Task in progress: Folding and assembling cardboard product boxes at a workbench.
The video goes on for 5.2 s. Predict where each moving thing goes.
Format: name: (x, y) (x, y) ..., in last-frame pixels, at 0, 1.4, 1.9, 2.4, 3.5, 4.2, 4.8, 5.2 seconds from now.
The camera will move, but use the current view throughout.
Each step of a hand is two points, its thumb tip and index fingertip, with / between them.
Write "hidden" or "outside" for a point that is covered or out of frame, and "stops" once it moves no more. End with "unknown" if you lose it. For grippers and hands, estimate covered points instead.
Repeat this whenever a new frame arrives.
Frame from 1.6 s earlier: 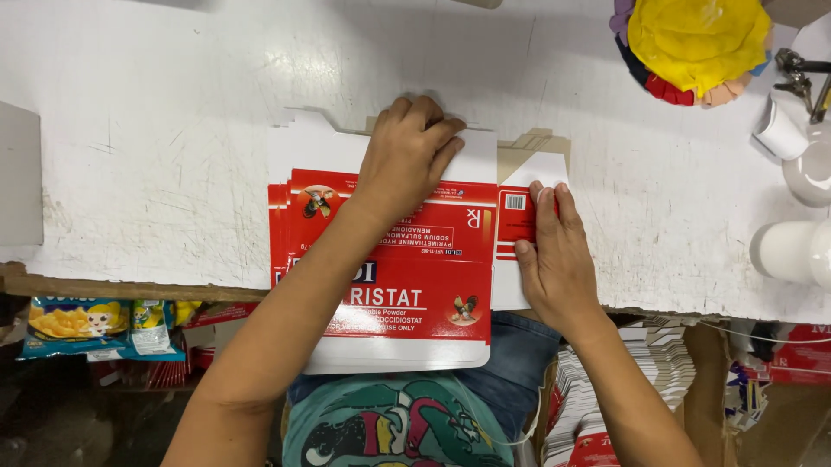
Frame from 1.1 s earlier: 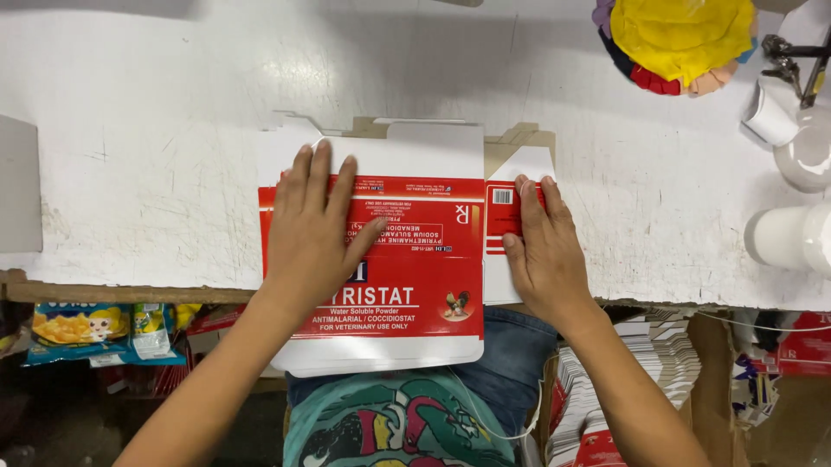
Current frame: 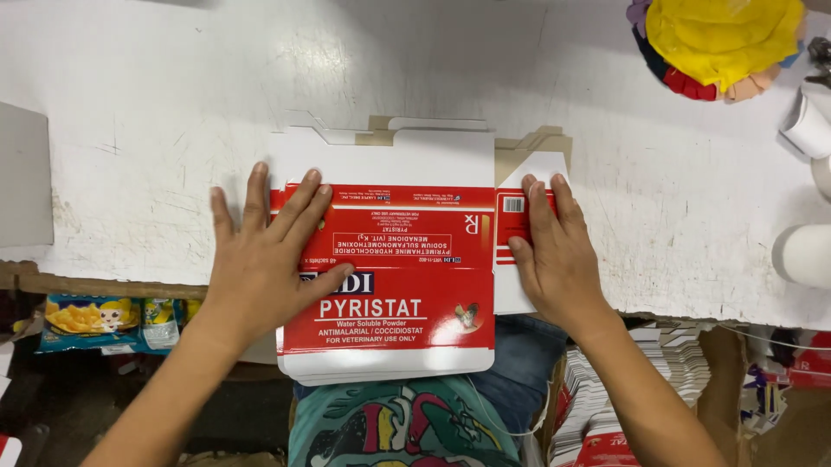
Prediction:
red and white Pyristat carton blank: (415, 254) (391, 261) (391, 261) (391, 261) (391, 261) hidden hidden hidden
red and white Pyristat carton blank: hidden hidden hidden hidden (323, 258) (412, 268) (421, 264) (423, 264)
left hand: (356, 274)/(331, 187) (502, 284)/(503, 224) (497, 291)/(498, 230) (499, 288)/(501, 226) (483, 282)/(474, 254) (355, 288)/(347, 226) (366, 294)/(342, 223) (363, 296)/(338, 224)
right hand: (512, 239)/(537, 181) outside unknown

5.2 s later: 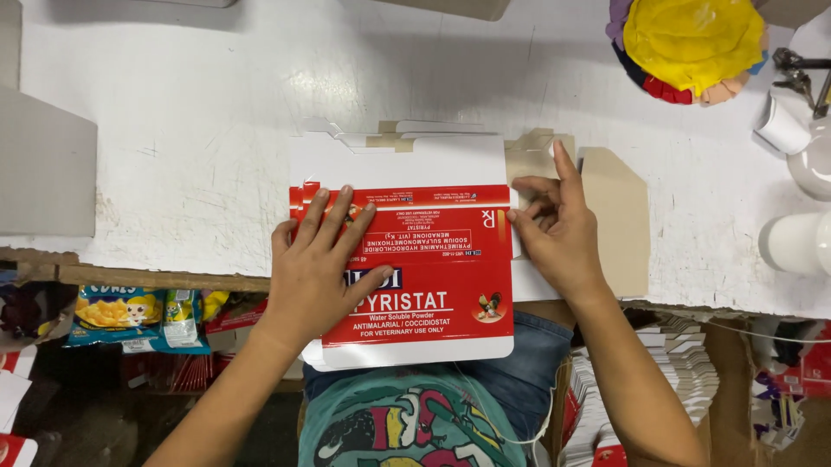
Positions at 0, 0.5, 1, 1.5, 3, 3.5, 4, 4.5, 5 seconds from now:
left hand: (389, 275)/(367, 210) (492, 164)/(473, 136) (493, 163)/(482, 140) (489, 141)/(481, 140) (485, 135)/(479, 137) (487, 139)/(481, 142) (486, 141)/(477, 142) (487, 148)/(477, 136) (489, 159)/(480, 138)
right hand: (509, 216)/(553, 145) (511, 220)/(553, 154) (514, 215)/(571, 152) (557, 200)/(591, 152) (543, 221)/(514, 199) (553, 275)/(529, 257) (538, 225)/(516, 206) (628, 232)/(644, 198) (648, 198)/(685, 159)

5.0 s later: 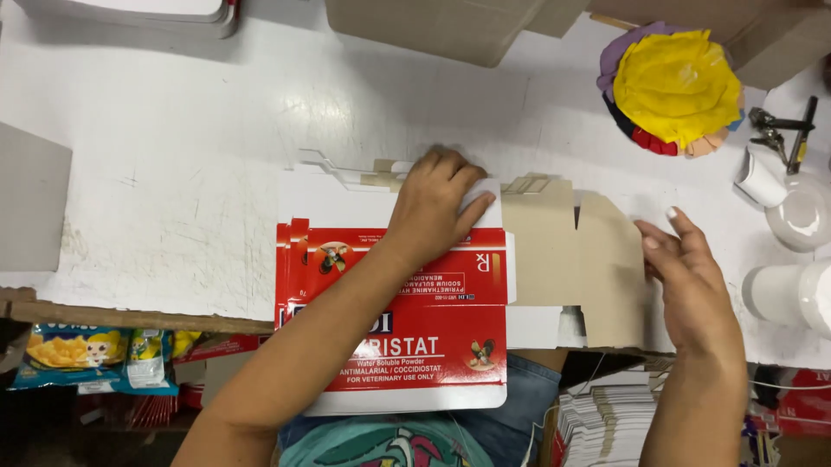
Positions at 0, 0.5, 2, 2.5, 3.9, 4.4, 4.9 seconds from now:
red and white Pyristat carton blank: (435, 285) (419, 286) (421, 288) (417, 288) stops
left hand: (487, 200)/(479, 178) (484, 200)/(477, 178) (376, 314)/(356, 240) (492, 237)/(461, 210) (505, 313)/(507, 264) stops
right hand: (643, 246)/(678, 208) (526, 265)/(558, 208) (518, 259)/(547, 206) (520, 257)/(544, 206) unknown

